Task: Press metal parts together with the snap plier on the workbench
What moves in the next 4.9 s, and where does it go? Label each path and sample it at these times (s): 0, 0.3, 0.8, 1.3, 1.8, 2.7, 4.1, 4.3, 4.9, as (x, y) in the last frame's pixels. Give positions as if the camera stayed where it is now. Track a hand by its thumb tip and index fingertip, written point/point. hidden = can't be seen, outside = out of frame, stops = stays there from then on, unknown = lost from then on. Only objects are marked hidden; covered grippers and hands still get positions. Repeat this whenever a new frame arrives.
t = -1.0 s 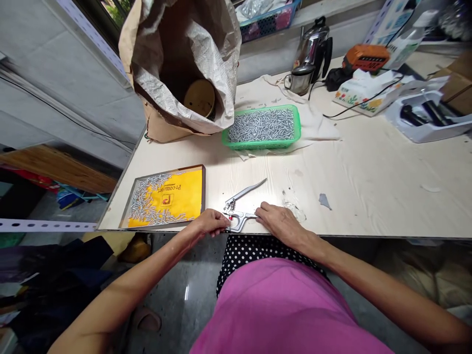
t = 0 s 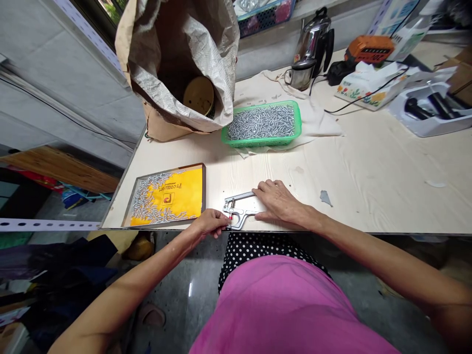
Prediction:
silver snap plier: (240, 209) (243, 208) (257, 207) (257, 205) (240, 206) (234, 212) (240, 207) stops
left hand: (237, 221)/(226, 226) (240, 218)/(237, 215) (256, 216)/(258, 195) (260, 208)/(255, 206) (275, 239)/(275, 216) (172, 184)/(176, 181) (231, 216)/(229, 219) (232, 216)/(228, 221) (233, 220)/(225, 227)
right hand: (256, 215)/(256, 198) (257, 213)/(255, 201) (263, 218)/(262, 199) (262, 207)/(264, 205) (266, 188)/(265, 188) (219, 208)/(217, 212) (258, 215)/(259, 217) (259, 215)/(260, 217) (254, 219)/(249, 190)

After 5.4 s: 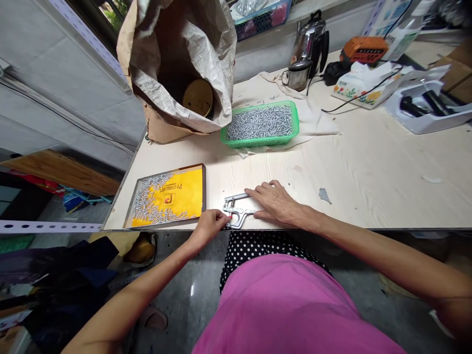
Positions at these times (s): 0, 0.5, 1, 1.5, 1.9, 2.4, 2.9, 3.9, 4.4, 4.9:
silver snap plier: (240, 207) (256, 205) (255, 205) (239, 204) (232, 205) (234, 212) stops
small metal pin: (230, 218) hidden hidden hidden hidden (225, 167) hidden hidden hidden hidden
left hand: (231, 217)/(226, 223) (254, 213)/(257, 194) (255, 208)/(254, 205) (270, 233)/(270, 212) (276, 238)/(268, 213) (220, 224)/(219, 208) (154, 186)/(150, 183) (182, 208)/(174, 198) (180, 195)/(180, 198) (172, 191)/(175, 192)
right hand: (255, 212)/(247, 193) (259, 213)/(255, 191) (260, 206)/(260, 207) (263, 189)/(262, 187) (235, 206)/(236, 205) (226, 171)/(227, 172) (238, 155)/(233, 144) (185, 182)/(182, 185) (184, 184)/(183, 187) (171, 189)/(174, 191)

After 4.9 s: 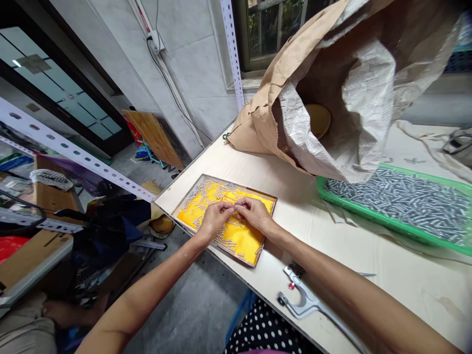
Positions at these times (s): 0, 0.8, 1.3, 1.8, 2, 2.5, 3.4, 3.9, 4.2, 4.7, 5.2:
left hand: (236, 209)/(235, 210) (233, 219)/(233, 222) (236, 222)/(232, 226) (240, 224)/(243, 225) (236, 211)/(237, 208) (239, 216)/(238, 221) (242, 213)/(244, 208) (223, 200)/(225, 199) (225, 195)/(227, 197) (245, 213)/(240, 214) (240, 220)/(238, 223)
right hand: (235, 206)/(236, 208) (233, 214)/(234, 216) (235, 217)/(231, 218) (246, 203)/(245, 205) (243, 208)/(242, 211) (238, 218)/(242, 221) (252, 211)/(243, 203) (254, 209)/(246, 202) (254, 209)/(246, 202) (237, 211)/(240, 215) (240, 217)/(242, 224)

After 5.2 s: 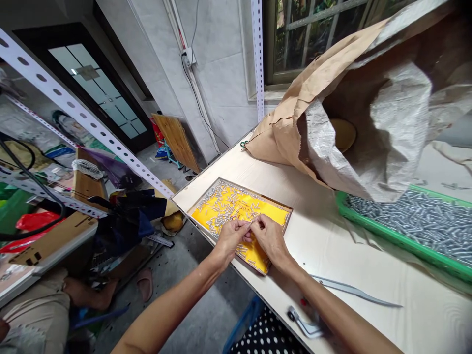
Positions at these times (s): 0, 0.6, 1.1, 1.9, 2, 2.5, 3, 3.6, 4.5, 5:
left hand: (255, 225)/(251, 228) (221, 218)/(224, 217) (243, 226)/(243, 225) (253, 226)/(249, 230) (248, 224)/(245, 227) (220, 216)/(222, 218) (222, 214)/(221, 211) (237, 219)/(237, 220) (246, 224)/(244, 214) (236, 241)/(240, 235)
right hand: (254, 222)/(255, 229) (241, 238)/(238, 231) (263, 220)/(257, 221) (251, 221)/(251, 230) (251, 222)/(250, 226) (255, 224)/(251, 213) (251, 222)/(247, 219) (250, 222)/(246, 224) (247, 222)/(247, 228) (254, 224)/(251, 225)

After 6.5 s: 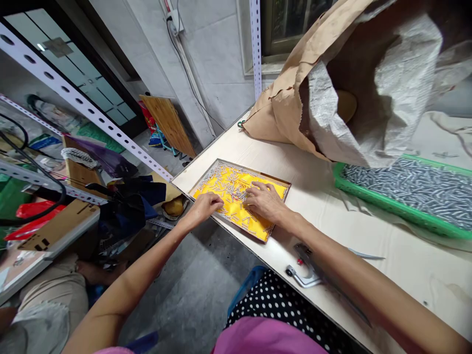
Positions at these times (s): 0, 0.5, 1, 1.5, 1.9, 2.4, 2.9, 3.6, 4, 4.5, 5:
silver snap plier: (312, 269) (312, 269) (312, 269) (312, 269) (312, 269) (312, 269) (317, 260) (328, 258) (329, 258) (331, 262) (326, 262)
small metal pin: hidden hidden hidden hidden hidden hidden hidden (319, 271) (319, 272) (319, 278) (319, 281)
left hand: (221, 205)/(223, 206) (241, 208)/(244, 209) (244, 207)/(244, 209) (242, 208)/(244, 207) (249, 206)/(245, 205) (234, 206)/(238, 209) (242, 205)/(243, 210) (322, 271)/(315, 275) (322, 273)/(314, 279) (323, 282)/(312, 285) (323, 286)/(313, 289)
right hand: (248, 206)/(244, 207) (291, 214)/(281, 211) (344, 266)/(333, 256) (327, 262)/(313, 253) (257, 208)/(251, 203) (302, 242)/(292, 234) (372, 322)/(359, 300) (396, 305)/(378, 289) (398, 308)/(376, 286) (395, 311)/(379, 293) (355, 301)/(345, 240)

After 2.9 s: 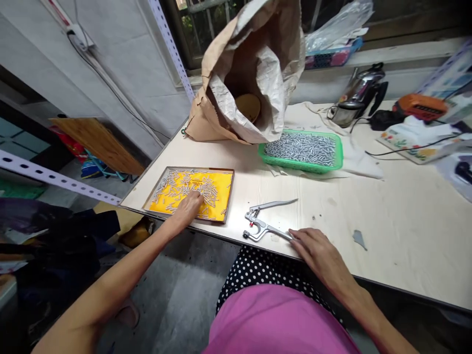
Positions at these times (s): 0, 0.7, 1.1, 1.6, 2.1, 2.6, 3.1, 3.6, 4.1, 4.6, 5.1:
silver snap plier: (264, 221) (272, 217) (273, 217) (274, 219) (272, 221) (271, 221) (287, 222) (293, 223) (272, 215) (268, 223) (274, 224)
left hand: (201, 203)/(203, 207) (265, 226)/(263, 231) (267, 229)/(264, 235) (269, 234)/(262, 240) (270, 237)/(264, 242) (268, 235)/(263, 242) (288, 235)/(292, 211) (301, 227)/(293, 223) (303, 238)/(301, 216) (318, 265)/(308, 234) (283, 253)/(284, 248)
right hand: (296, 242)/(289, 234) (308, 227)/(299, 223) (309, 228)/(299, 222) (308, 230)/(300, 225) (290, 238)/(277, 200) (294, 233)/(290, 209) (299, 235)/(296, 214) (303, 225)/(305, 226) (301, 231)/(297, 210) (278, 212)/(275, 211) (258, 207)/(257, 209)

